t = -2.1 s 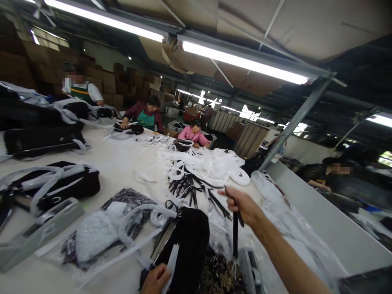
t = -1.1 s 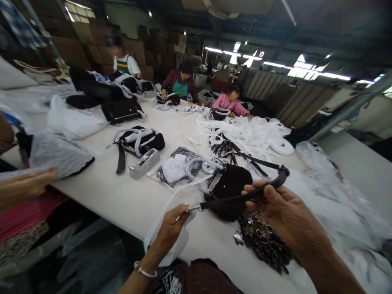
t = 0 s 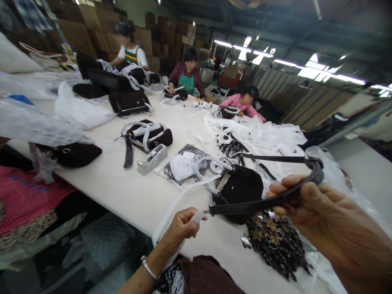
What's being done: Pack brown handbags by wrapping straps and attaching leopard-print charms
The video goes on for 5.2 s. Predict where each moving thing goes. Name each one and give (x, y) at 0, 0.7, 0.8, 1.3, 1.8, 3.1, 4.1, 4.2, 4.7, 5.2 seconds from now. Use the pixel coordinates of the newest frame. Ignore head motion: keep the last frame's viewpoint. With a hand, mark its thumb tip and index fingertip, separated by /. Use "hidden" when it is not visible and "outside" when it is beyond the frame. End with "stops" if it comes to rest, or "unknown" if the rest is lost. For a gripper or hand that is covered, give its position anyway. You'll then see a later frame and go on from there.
dark leather shoulder strap with metal clasps: (309, 180) (309, 177) (316, 177) (313, 180) (291, 186) (252, 199) (238, 199) (237, 196) (229, 198) (236, 192)
long white protective strap sleeve: (160, 229) (166, 221) (166, 220) (166, 221) (164, 225) (169, 239) (171, 239) (170, 238) (170, 232) (172, 227)
left hand: (198, 221)/(203, 220) (206, 216)/(206, 214) (205, 213)/(203, 214) (206, 211)/(205, 215) (209, 217)/(210, 218) (227, 231)/(227, 229) (226, 223)/(223, 223) (226, 223)/(223, 222) (220, 220)/(221, 210) (220, 208)/(222, 220)
right hand: (301, 184)/(286, 183) (301, 178)/(289, 179) (309, 178)/(295, 177) (305, 180)/(291, 181) (274, 194)/(263, 190) (253, 200)/(251, 192) (236, 212)/(237, 214) (235, 210)/(236, 214) (235, 197)/(232, 200) (236, 203)/(237, 205)

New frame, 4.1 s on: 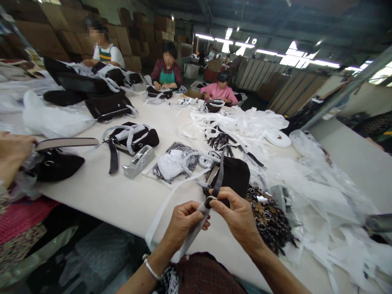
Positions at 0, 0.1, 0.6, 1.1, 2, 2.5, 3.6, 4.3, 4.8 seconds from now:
dark leather shoulder strap with metal clasps: (216, 188) (215, 186) (208, 189) (215, 182) stops
long white protective strap sleeve: (151, 237) (151, 236) (151, 230) (154, 225) (157, 223) (159, 221) (161, 220) stops
left hand: (205, 213)/(205, 213) (206, 213)/(205, 212) (202, 211)/(202, 202) (201, 199)/(204, 210) (204, 198)/(208, 205) (207, 198)/(205, 198) (210, 195)/(208, 192) (211, 193)/(212, 197) (214, 196)/(212, 193)
right hand: (211, 201)/(214, 202) (211, 198)/(213, 202) (212, 187)/(210, 190) (213, 192)/(215, 194) (212, 187)/(215, 191) (216, 185)/(217, 189) (215, 182)/(216, 185) (216, 186)/(219, 189) (216, 186)/(219, 190)

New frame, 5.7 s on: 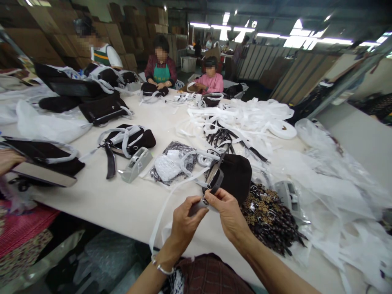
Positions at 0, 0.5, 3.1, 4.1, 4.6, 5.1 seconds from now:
dark leather shoulder strap with metal clasps: (214, 185) (227, 178) hidden (113, 277) hidden outside
long white protective strap sleeve: (153, 238) (151, 238) hidden outside outside hidden
left hand: (205, 209)/(202, 200) (206, 211)/(203, 209) unknown
right hand: (207, 194)/(207, 195) (220, 182)/(218, 181) unknown

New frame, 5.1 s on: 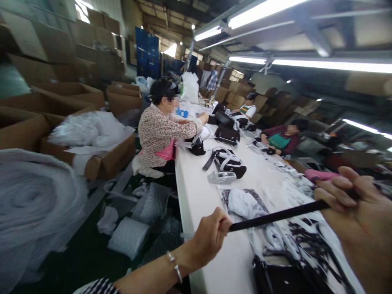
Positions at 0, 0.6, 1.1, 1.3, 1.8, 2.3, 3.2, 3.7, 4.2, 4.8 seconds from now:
dark leather shoulder strap with metal clasps: (282, 215) (309, 190) (368, 196) (371, 188) (379, 178) (347, 212) outside outside outside outside
long white protective strap sleeve: (231, 227) (241, 237) (256, 237) (272, 227) (277, 219) (284, 226) (324, 214) (374, 247) (374, 267) (372, 273)
left hand: (229, 220)/(228, 227) (291, 179)/(288, 184) (300, 216)/(283, 216) (326, 194)/(304, 198) (391, 167)/(356, 176) (356, 221)/(329, 218) outside outside outside outside
right hand: (352, 170)/(350, 174) outside/(336, 126) unknown

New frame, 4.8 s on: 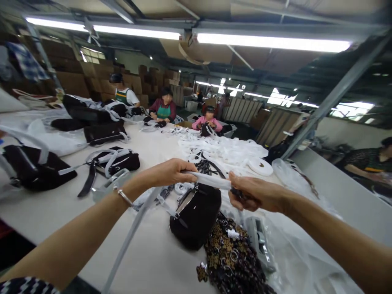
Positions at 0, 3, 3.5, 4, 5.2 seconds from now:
dark leather shoulder strap with metal clasps: (208, 180) hidden (197, 213) (157, 277) (177, 255)
long white protective strap sleeve: (156, 194) hidden (197, 213) (157, 277) (177, 255)

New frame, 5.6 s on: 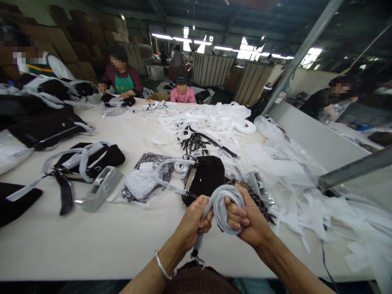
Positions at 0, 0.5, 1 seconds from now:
left hand: (207, 196)/(209, 206) (215, 209)/(213, 207) (224, 224)/(218, 212)
right hand: (235, 185)/(228, 203) (234, 180)/(230, 192) (231, 185)/(225, 198)

